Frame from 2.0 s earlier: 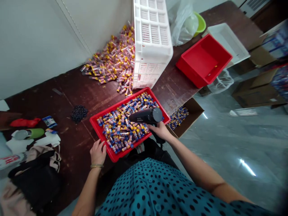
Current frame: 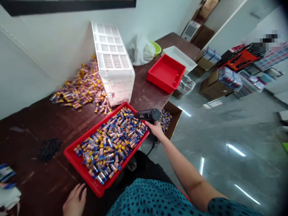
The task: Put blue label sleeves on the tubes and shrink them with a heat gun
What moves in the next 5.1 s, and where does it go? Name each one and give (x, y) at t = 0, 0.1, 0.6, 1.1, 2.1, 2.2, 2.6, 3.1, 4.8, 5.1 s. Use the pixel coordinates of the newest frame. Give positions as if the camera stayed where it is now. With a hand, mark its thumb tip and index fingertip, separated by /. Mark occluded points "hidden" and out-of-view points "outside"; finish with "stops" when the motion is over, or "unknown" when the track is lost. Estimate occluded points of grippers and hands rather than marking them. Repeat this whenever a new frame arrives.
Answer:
black heat gun: (149, 116) (149, 110) (147, 113) (144, 136) (79, 182) (80, 178) (47, 199) (54, 197) hidden hidden
shallow red plastic tray: (109, 148) (109, 148) (109, 148) (109, 148) (109, 148) (109, 148) (109, 148) (109, 148) (173, 131) (193, 129)
batch of blue-sleeved tubes with yellow caps: (112, 146) (112, 146) (112, 146) (112, 146) (112, 146) (112, 146) (112, 146) (112, 146) (167, 134) (187, 133)
left hand: (84, 188)/(86, 184) (84, 188)/(86, 183) (94, 181)/(96, 176) (140, 166)/(139, 155) (92, 196)/(85, 186) (94, 192)/(86, 184) outside/(60, 211) (60, 212)/(62, 207) (144, 136)/(142, 140) (167, 131)/(164, 135)
right hand: (146, 121)/(147, 121) (146, 116)/(147, 116) (143, 117)/(143, 120) (141, 146)/(143, 143) (78, 208)/(88, 170) (79, 204)/(87, 176) (104, 193)/(106, 173) (137, 163)/(136, 155) (194, 132)/(192, 135) (214, 132)/(212, 136)

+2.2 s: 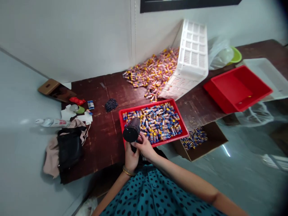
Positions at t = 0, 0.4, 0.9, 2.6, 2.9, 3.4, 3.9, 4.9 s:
black heat gun: (132, 130) (110, 129) (106, 132) hidden hidden hidden hidden (105, 128)
shallow red plastic tray: (153, 124) (153, 124) (153, 124) (221, 149) (250, 163) (237, 155) (220, 143) (279, 141)
batch of blue-sleeved tubes with yellow caps: (155, 123) (155, 123) (155, 123) (208, 148) (234, 163) (223, 157) (206, 142) (211, 131)
left hand: (139, 145)/(134, 136) (114, 144)/(113, 141) (107, 143)/(108, 141) (181, 134)/(177, 137) (207, 144)/(201, 147) (203, 149)/(198, 151) unknown
right hand: (132, 144)/(136, 132) (142, 150)/(143, 140) (164, 151)/(165, 145) (242, 169)/(236, 171) (278, 192)/(270, 194) (260, 168)/(256, 172) (222, 135)/(222, 134) (264, 155)/(260, 159)

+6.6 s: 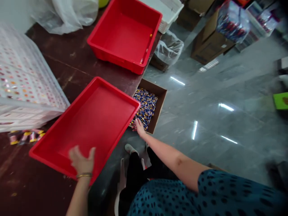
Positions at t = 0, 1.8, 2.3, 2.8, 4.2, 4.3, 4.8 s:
black heat gun: outside outside outside (97, 202) (145, 146) (147, 146) (148, 143)
shallow red plastic tray: (88, 129) (94, 156) stops
batch of blue-sleeved tubes with yellow caps: (145, 106) hidden (131, 154) stops
open brown cardboard box: (148, 106) hidden (135, 146) stops
left hand: (106, 144)/(94, 140) (127, 170)/(127, 165) outside outside (101, 180)/(91, 173) stops

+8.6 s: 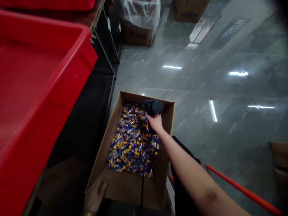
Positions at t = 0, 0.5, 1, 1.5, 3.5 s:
black heat gun: (153, 107) (153, 122) (139, 136) (138, 140) (161, 124)
batch of blue-sleeved tubes with yellow caps: (134, 141) (134, 141) (134, 141) (134, 141) (139, 127)
open brown cardboard box: (133, 147) (136, 133) (138, 129) (138, 126) (135, 133)
left hand: (104, 181)/(103, 177) (112, 174)/(110, 171) (98, 170)/(99, 168) (100, 169)/(101, 167) (131, 119)/(133, 121)
right hand: (146, 113)/(148, 113) (154, 133)/(156, 132) (140, 147)/(142, 147) (141, 152)/(143, 151) (165, 133)/(168, 134)

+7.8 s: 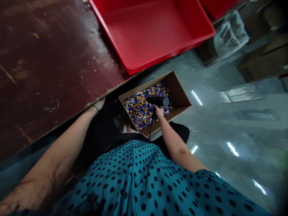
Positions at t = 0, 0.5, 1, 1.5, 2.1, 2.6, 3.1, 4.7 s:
black heat gun: (158, 101) (172, 108) (142, 102) (161, 102) (164, 97) (166, 92) (169, 88) (168, 112)
left hand: (106, 97)/(106, 101) (145, 125)/(147, 120) unknown
right hand: (155, 106)/(156, 106) (165, 109)/(166, 108) (139, 119)/(141, 112) (157, 108)/(159, 106) unknown

